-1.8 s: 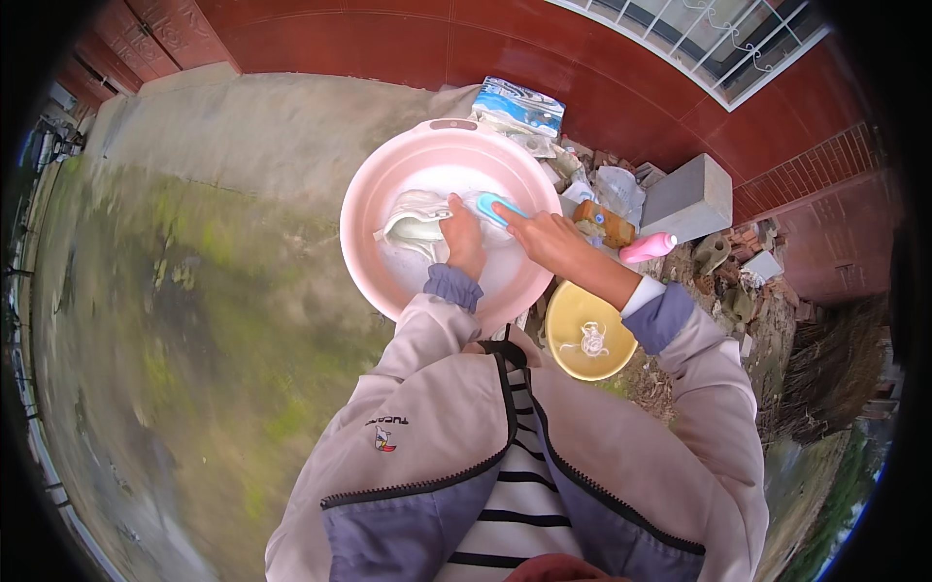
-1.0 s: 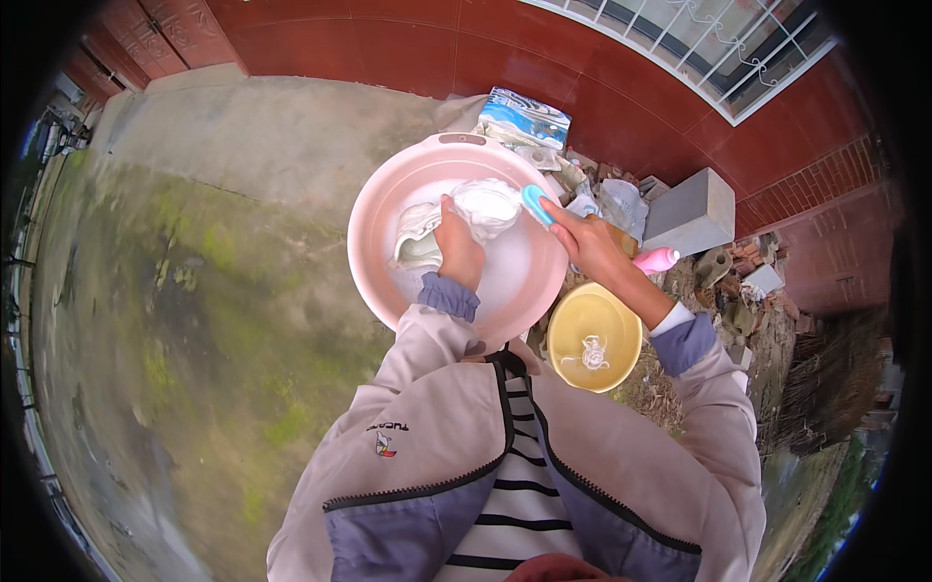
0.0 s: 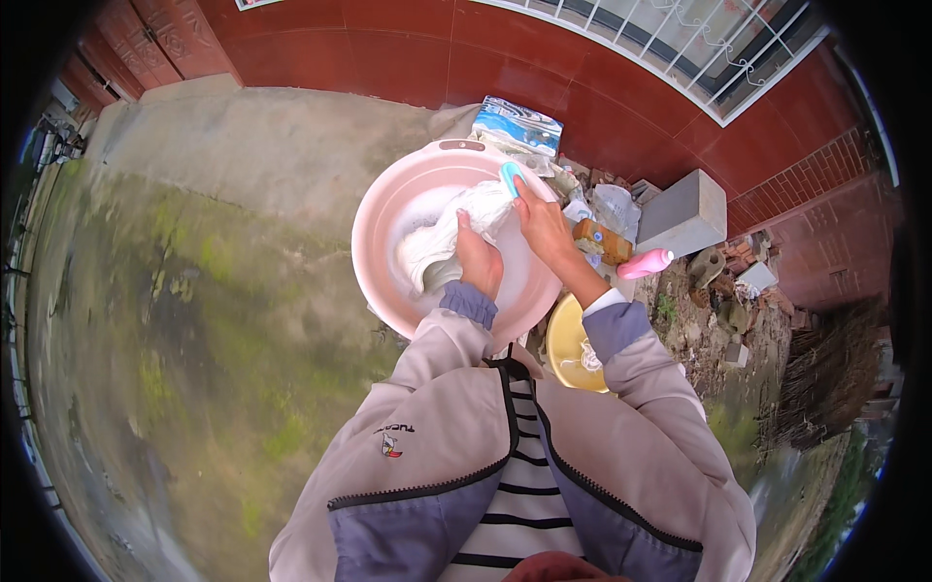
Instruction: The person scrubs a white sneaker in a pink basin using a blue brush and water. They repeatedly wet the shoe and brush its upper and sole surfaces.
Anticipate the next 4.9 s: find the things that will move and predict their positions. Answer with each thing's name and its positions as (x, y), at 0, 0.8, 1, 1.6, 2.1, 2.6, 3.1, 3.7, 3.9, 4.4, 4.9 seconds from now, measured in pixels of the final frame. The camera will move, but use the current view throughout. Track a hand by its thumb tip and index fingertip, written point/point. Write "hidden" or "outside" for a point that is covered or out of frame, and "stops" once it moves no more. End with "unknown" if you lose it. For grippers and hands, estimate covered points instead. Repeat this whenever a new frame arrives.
white sneaker: (454, 227) (464, 209) (459, 210) (448, 212) (455, 202) (433, 198) (411, 216) (398, 223) (407, 222) stops
blue scrub brush: (521, 196) (521, 174) (516, 174) (489, 199) (526, 180) (486, 186) (458, 225) (445, 233) (455, 240) (469, 245) (458, 241)
left hand: (459, 210)/(475, 197) (462, 197)/(472, 179) (470, 198)/(476, 182) (457, 197)/(471, 184) (438, 194)/(455, 177) (406, 200)/(425, 177) (419, 216)/(419, 194) (425, 226)/(407, 198) (420, 225)/(396, 196) (426, 221)/(404, 194) (426, 223)/(408, 196)
right hand: (510, 211)/(505, 185) (495, 184)/(513, 140) (497, 180)/(505, 140) (493, 207)/(482, 178) (524, 176)/(521, 149) (478, 189)/(474, 159) (452, 220)/(450, 191) (444, 232)/(441, 202) (449, 233)/(445, 209) stops

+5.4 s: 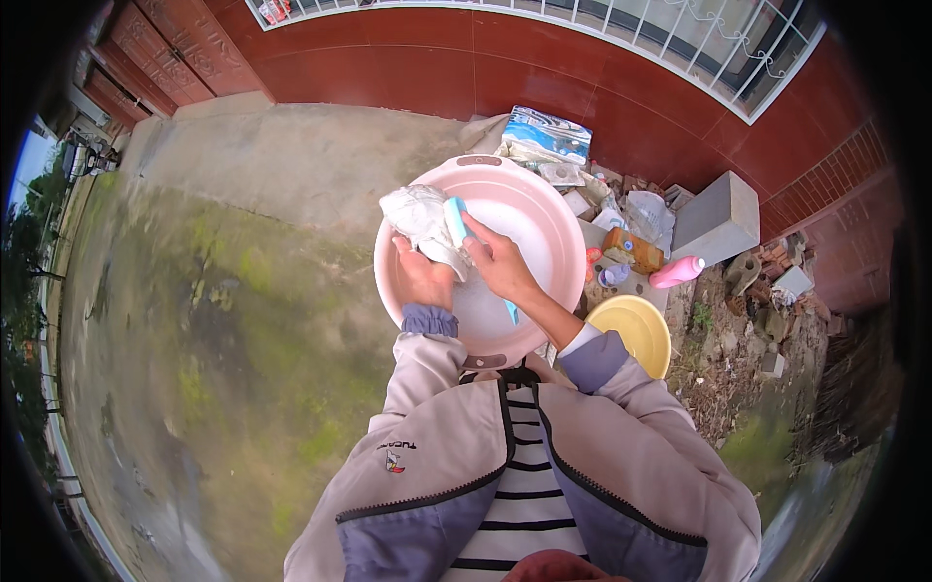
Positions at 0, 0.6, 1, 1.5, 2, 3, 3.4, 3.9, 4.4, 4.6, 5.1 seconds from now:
white sneaker: (425, 226) (457, 208) (476, 232) (475, 236) (464, 234) (464, 247) (460, 235) (466, 239) (476, 242) (474, 247) (466, 239)
blue scrub brush: (475, 246) (478, 193) (485, 226) (495, 226) (501, 223) (496, 239) (514, 227) (519, 234) (518, 239) (495, 256) (512, 235)
left hand: (398, 228)/(416, 205) (437, 207)/(463, 194) (452, 213)/(481, 206) (457, 213)/(485, 207) (495, 229)/(500, 221) (512, 254)/(513, 229) (497, 250)/(503, 222) (498, 255)/(503, 245) (446, 241)/(472, 235) (445, 252)/(466, 239) (443, 240)/(468, 228)
right hand: (468, 244)/(463, 218) (474, 215)/(466, 185) (487, 234)/(477, 207) (492, 235)/(484, 207) (511, 222)/(503, 195) (502, 249)/(489, 223) (510, 244)/(496, 220) (516, 241)/(503, 218) (518, 244)/(503, 224) (500, 260)/(484, 237) (495, 252)/(485, 226)

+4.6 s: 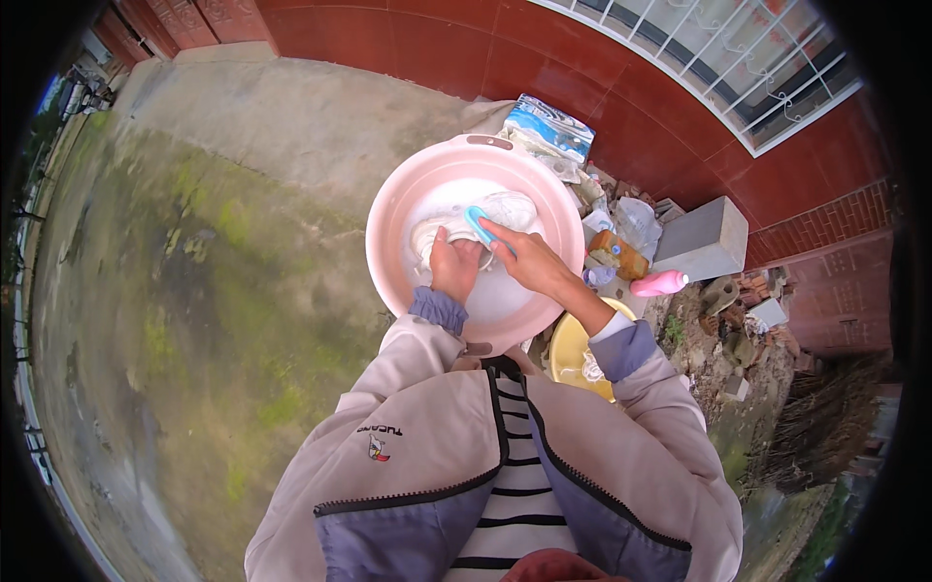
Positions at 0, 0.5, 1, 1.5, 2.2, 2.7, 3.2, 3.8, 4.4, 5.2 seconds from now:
white sneaker: (469, 226) (463, 216) (463, 210) (466, 193) (459, 217) (454, 222) (450, 223) (453, 198) (454, 189) (463, 189)
blue scrub brush: (492, 239) (513, 220) (518, 224) (471, 218) (476, 238) (494, 222) (504, 219) (481, 230) (485, 190) (471, 222)
left hand: (439, 226)/(461, 217) (440, 214)/(466, 206) (450, 197)/(474, 195) (443, 171)/(466, 178) (426, 216)/(454, 209) (441, 223)/(460, 217) (453, 225)/(459, 224) (431, 199)/(445, 194) (445, 187)/(460, 182) (441, 187)/(461, 181)
right hand: (496, 243)/(483, 218) (492, 234)/(486, 207) (504, 217)/(499, 193) (480, 207)/(476, 182) (476, 236)/(470, 208) (482, 227)/(476, 202) (500, 214)/(496, 193) (483, 234)/(476, 203) (477, 204)/(477, 170) (475, 216)/(476, 180)

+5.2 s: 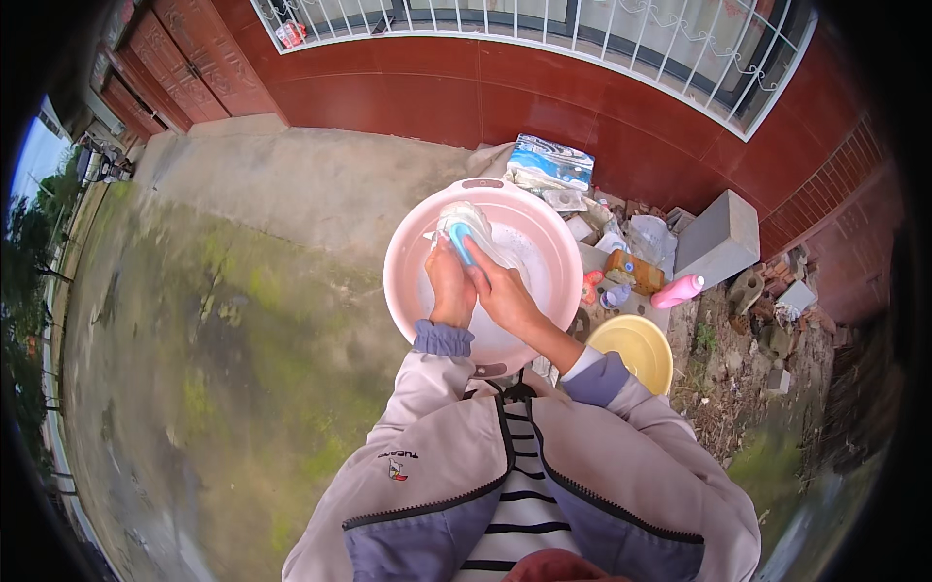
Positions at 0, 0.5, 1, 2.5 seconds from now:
blue scrub brush: (472, 259) (490, 225) (495, 231) (504, 251)
left hand: (443, 234)/(461, 225) (446, 236)/(461, 226) (438, 237)/(454, 228) (423, 258)/(433, 245)
right hand: (474, 253)/(470, 222) (477, 244)/(475, 212) (484, 238)/(483, 207) (492, 252)/(493, 224)

